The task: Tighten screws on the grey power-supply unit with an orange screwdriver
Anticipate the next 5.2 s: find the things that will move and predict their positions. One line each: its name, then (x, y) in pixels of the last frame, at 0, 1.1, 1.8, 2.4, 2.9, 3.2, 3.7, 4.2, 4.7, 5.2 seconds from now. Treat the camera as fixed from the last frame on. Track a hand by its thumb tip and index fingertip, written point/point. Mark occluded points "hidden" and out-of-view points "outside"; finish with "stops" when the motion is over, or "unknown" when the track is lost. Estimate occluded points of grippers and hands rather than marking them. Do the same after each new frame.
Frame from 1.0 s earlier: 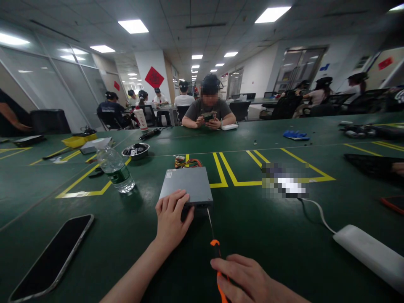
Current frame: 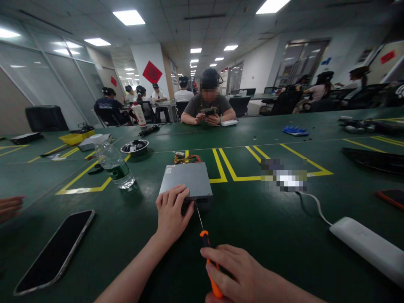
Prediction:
right hand: (211, 300)/(207, 272) outside/(197, 277) outside/(204, 279) outside/(200, 277) outside/(195, 275) outside/(202, 275) outside/(203, 275) outside/(206, 278) outside/(205, 277) outside/(204, 274)

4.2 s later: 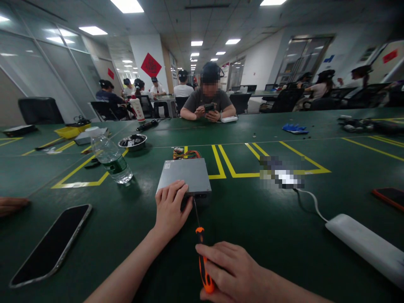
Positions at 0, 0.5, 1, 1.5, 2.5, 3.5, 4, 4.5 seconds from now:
orange and black screwdriver: (201, 237) (200, 237) (200, 237) (199, 240) (194, 237) stops
right hand: (204, 300)/(204, 271) (207, 300)/(202, 271) outside/(202, 268) (205, 295)/(193, 268) (197, 285)/(187, 268) (199, 290)/(189, 267) (194, 301)/(189, 271) (195, 302)/(194, 271)

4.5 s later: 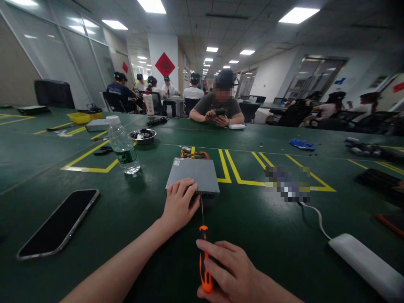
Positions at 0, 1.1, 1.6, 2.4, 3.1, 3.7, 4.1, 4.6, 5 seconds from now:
orange and black screwdriver: (204, 235) (202, 235) (207, 234) (206, 234) (221, 234) (221, 234) (221, 234) (221, 234) (217, 234)
right hand: (203, 296)/(202, 266) (198, 288)/(196, 262) (207, 293)/(203, 261) (215, 281)/(201, 263) (231, 279)/(219, 262) (232, 279)/(219, 261) (226, 291)/(216, 262) (217, 294)/(220, 266) (215, 295)/(213, 266)

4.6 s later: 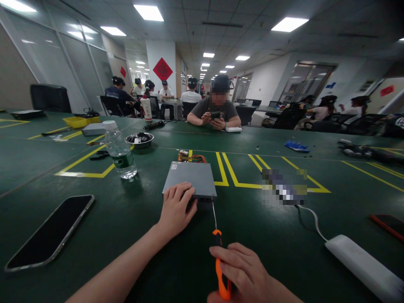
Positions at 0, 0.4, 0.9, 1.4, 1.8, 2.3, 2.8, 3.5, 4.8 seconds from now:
orange and black screwdriver: (218, 239) (214, 239) (213, 241) (217, 241) (225, 243) (218, 241) (224, 238) (223, 238) (231, 235)
left hand: (194, 200)/(195, 191) (193, 200)/(195, 191) (190, 199)/(186, 209) (190, 202)/(194, 191) stops
right hand: (214, 302)/(217, 272) (212, 302)/(210, 272) outside/(206, 271) (217, 290)/(212, 262) (230, 282)/(228, 249) (219, 264)/(220, 246) (222, 263)/(226, 239) (219, 267)/(226, 250) (237, 261)/(237, 245)

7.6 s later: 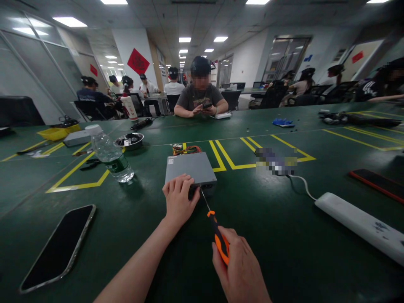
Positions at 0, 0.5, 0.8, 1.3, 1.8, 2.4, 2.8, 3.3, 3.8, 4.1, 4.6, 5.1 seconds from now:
orange and black screwdriver: (213, 220) (214, 219) (217, 218) (210, 224) (208, 223) (211, 222) (211, 223) (212, 222) (210, 222) (212, 222) (218, 220) (230, 216)
right hand: (218, 242)/(217, 228) (217, 244)/(217, 228) (224, 239)/(223, 228) (215, 231)/(209, 233) (212, 225)/(206, 230) (214, 223)/(206, 226) (213, 221)/(206, 224) (213, 221)/(210, 225) (210, 219)/(208, 225) (211, 218)/(207, 226) (217, 228)/(212, 220) (245, 248)/(230, 227)

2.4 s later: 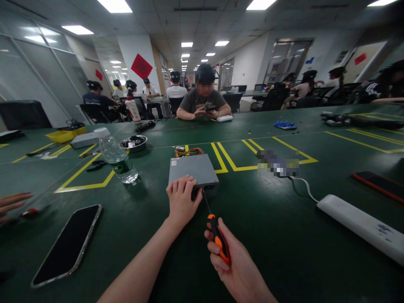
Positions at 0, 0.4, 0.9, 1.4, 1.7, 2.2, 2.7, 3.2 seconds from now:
orange and black screwdriver: (213, 222) (213, 223) (215, 222) (213, 222) (214, 222) (221, 220) (233, 216) (232, 226)
right hand: (217, 223)/(209, 226) (215, 221)/(208, 224) (215, 221)/(213, 225) (212, 219)/(211, 225) (213, 218)/(209, 226) (219, 228)/(214, 220) (247, 247)/(232, 226) (244, 251)/(229, 234)

